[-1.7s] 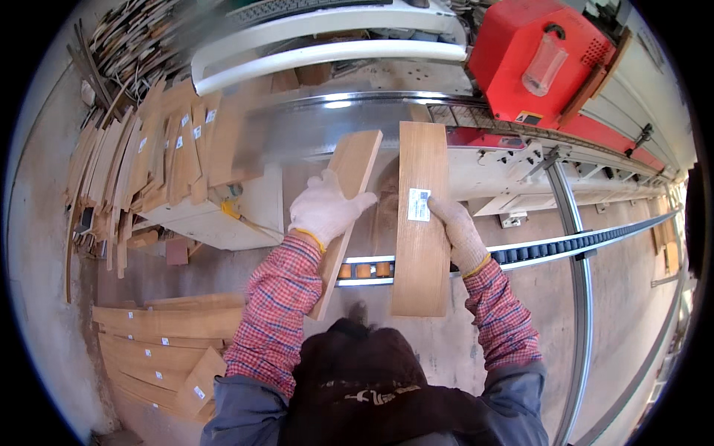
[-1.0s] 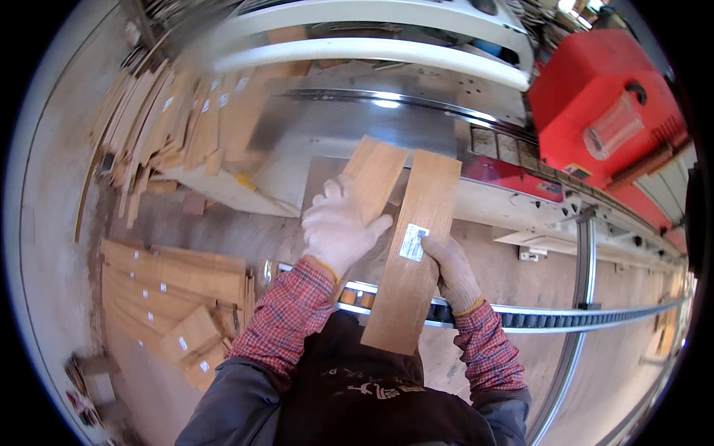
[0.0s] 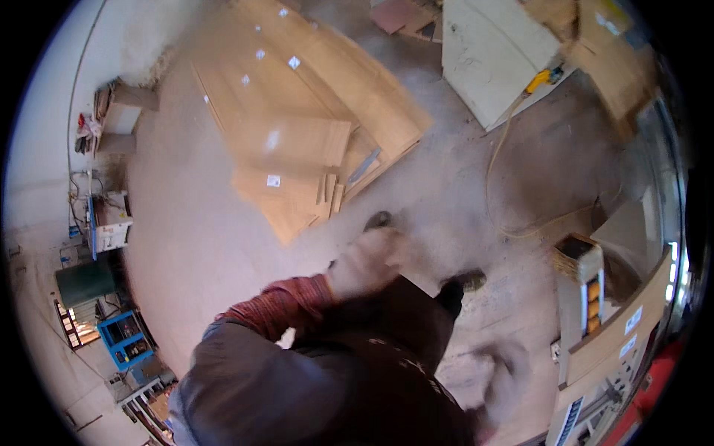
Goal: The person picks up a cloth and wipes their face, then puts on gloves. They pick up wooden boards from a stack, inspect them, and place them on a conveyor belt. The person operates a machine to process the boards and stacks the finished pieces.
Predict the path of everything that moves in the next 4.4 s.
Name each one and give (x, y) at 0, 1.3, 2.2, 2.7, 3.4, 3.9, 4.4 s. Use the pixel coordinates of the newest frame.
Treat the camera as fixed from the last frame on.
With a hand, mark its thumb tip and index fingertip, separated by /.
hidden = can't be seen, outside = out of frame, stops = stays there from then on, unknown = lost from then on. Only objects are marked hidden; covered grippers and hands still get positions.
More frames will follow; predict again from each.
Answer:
small oak plywood board: hidden (288, 213) (279, 202) (288, 220) (322, 266) (362, 294) (401, 315)
flat metal scraper blade: (364, 167) (356, 169) (319, 212) (314, 241) (349, 300) (379, 369) (359, 366)
left hand: (398, 268)/(406, 242) (274, 200)/(280, 167) (274, 215)/(293, 186) (280, 206)/(297, 173) (338, 249)/(338, 251) (411, 291)/(374, 319) (442, 313)/(413, 323)
right hand: (494, 354)/(498, 335) (365, 204)/(370, 202) (311, 232)/(321, 232) (314, 246)/(316, 249) (323, 292)/(334, 288) (365, 341)/(362, 328) (362, 338)/(360, 324)

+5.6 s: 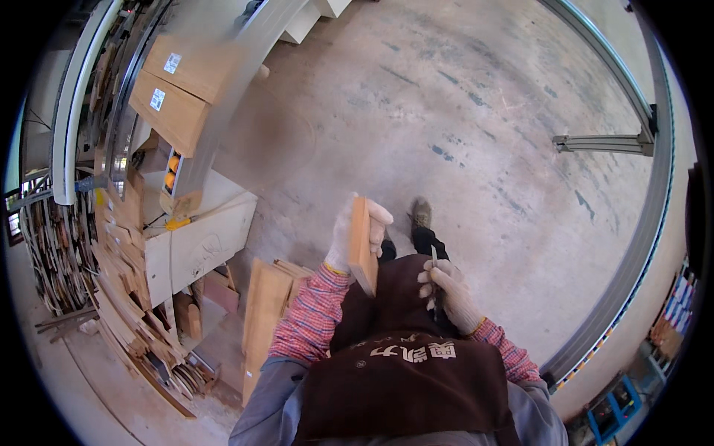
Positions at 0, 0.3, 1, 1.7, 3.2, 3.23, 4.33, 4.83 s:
small oak plywood board: (361, 245) (360, 248) (346, 265) (372, 305) (363, 292) (364, 291) (351, 265) (379, 272)
flat metal scraper blade: (434, 273) (432, 282) (440, 260) (416, 276) hidden hidden (420, 252) (430, 262)
left hand: (350, 194)/(387, 220) (351, 199)/(389, 223) (360, 216)/(375, 247) (391, 267)/(399, 291) (397, 263)/(404, 271) (391, 269)/(396, 278) (358, 219)/(367, 237) (368, 243)/(374, 234)
right hand: (434, 270)/(427, 268) (431, 280)/(425, 276) (434, 276)/(428, 269) (422, 290)/(415, 268) (417, 265)/(409, 251) (409, 269)/(401, 255) (405, 261)/(402, 259) (419, 256)/(407, 247)

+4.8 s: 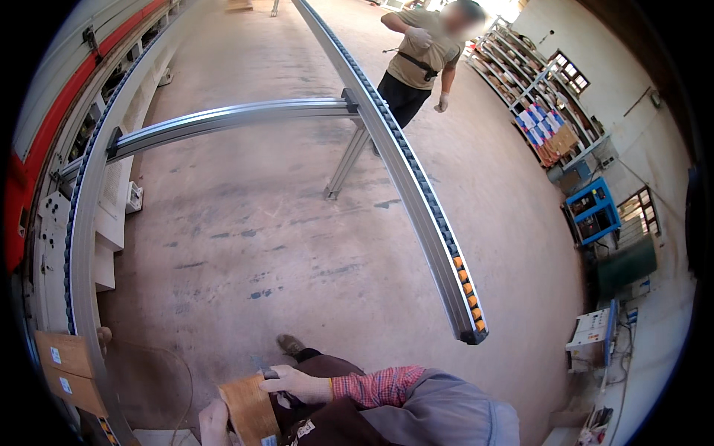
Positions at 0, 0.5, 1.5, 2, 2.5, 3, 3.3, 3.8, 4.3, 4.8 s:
small oak plywood board: (252, 414) (261, 405) (258, 384) (275, 397) (285, 400) (287, 401) (287, 401) (295, 410) (292, 416) (270, 412)
flat metal scraper blade: (274, 381) (281, 365) (292, 375) (300, 382) (300, 384) (303, 384) (306, 384) (314, 393) (300, 366) (307, 414)
left hand: (222, 404)/(229, 396) (238, 393)/(274, 387) (274, 403)/(239, 374) (294, 413)/(253, 387) (303, 414)/(266, 391) (305, 416)/(268, 393) (307, 417)/(266, 394) (312, 427)/(272, 395) (314, 436)/(271, 398) (300, 433)/(243, 399)
right hand: (259, 386)/(255, 386) (273, 374)/(267, 377) (299, 368)/(291, 371) (314, 390)/(296, 374) (315, 393)/(293, 377) (314, 394)/(295, 380) (317, 388)/(298, 380) (321, 398)/(301, 381) (303, 373)/(300, 365) (311, 417)/(300, 400)

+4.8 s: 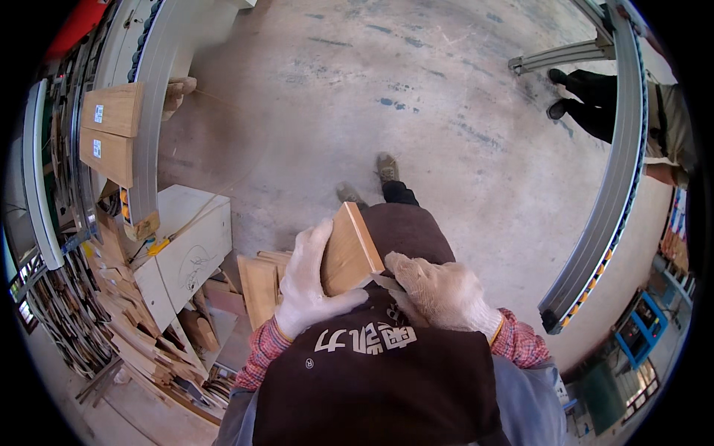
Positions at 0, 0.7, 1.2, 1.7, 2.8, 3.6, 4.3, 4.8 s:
small oak plywood board: (347, 253) (334, 252) (340, 250) (370, 277) (354, 269) (360, 266) (343, 276) (309, 302)
flat metal scraper blade: (389, 284) (379, 275) (380, 262) (383, 211) (381, 276) (402, 239) (366, 183) (279, 317)
left hand: (359, 294)/(328, 221) (355, 289)/(299, 223) (358, 288)/(313, 222) (372, 302)/(353, 235) (367, 297)/(341, 234) (373, 299)/(347, 233) (378, 293)/(334, 239) (335, 322)/(289, 291)
right hand: (390, 289)/(394, 264) (387, 287)/(397, 272) (390, 278)/(398, 266) (389, 232)/(398, 227) (396, 275)/(403, 268) (406, 247)/(409, 239) (382, 193)/(387, 193) (322, 296)/(308, 286)

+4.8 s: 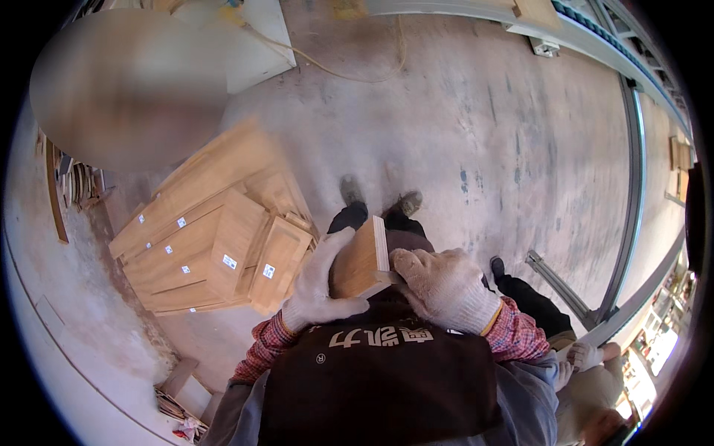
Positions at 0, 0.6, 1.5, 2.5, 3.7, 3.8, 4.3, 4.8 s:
small oak plywood board: (359, 264) (336, 278) (301, 288) (236, 237) hidden hidden hidden hidden
flat metal scraper blade: (394, 279) (373, 204) hidden (242, 160) (242, 160) (242, 160) hidden hidden
left hand: (364, 303)/(349, 234) (357, 303)/(335, 236) (310, 290)/(290, 281) (253, 232)/(226, 219) outside outside outside outside
right hand: (401, 283)/(404, 265) (376, 212)/(382, 214) (260, 167)/(266, 160) (407, 207)/(409, 204) (456, 203)/(450, 207) (486, 194)/(480, 196) (570, 35)/(576, 23) (564, 5)/outside

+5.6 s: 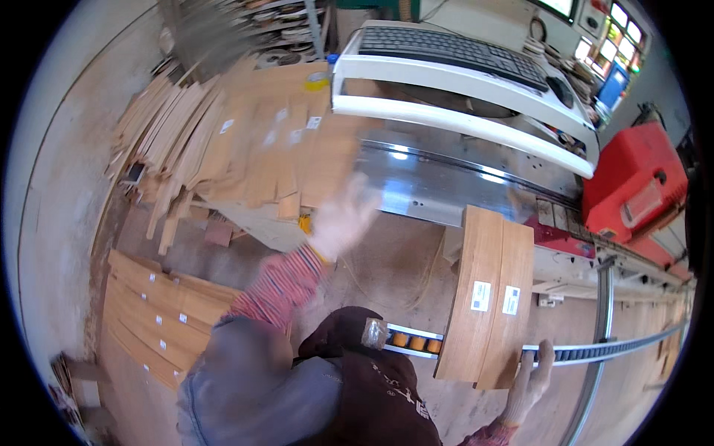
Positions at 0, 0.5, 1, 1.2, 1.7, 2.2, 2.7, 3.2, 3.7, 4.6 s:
long oak board with white label: (472, 297) (472, 295) (396, 222) (339, 200) (320, 162) (322, 166) (313, 175) stops
long oak board with white label: (508, 306) (509, 304) (508, 304) (506, 302) (509, 304) (506, 304) (504, 290) stops
black computer mouse: (560, 91) (560, 91) (560, 91) (560, 91) (560, 91) (560, 91) (560, 91) (560, 91) (560, 91) (546, 73)
left hand: (372, 213)/(367, 192) (463, 297)/(460, 300) (397, 235)/(399, 228) (338, 222)/(340, 203) (322, 149)/(323, 149) (322, 148)/(309, 140) (397, 135)/(401, 102) (398, 116)/(396, 97) (427, 172)/(438, 153) (412, 169)/(409, 146)
right hand: (530, 355)/(544, 342) (520, 316)/(533, 304) (520, 316)/(524, 307) (520, 316)/(522, 308) (520, 318)/(523, 309) (523, 316)/(539, 304) (536, 165)/(541, 149) (534, 149)/(538, 135) (560, 102)/(569, 89) (546, 76)/(552, 74)

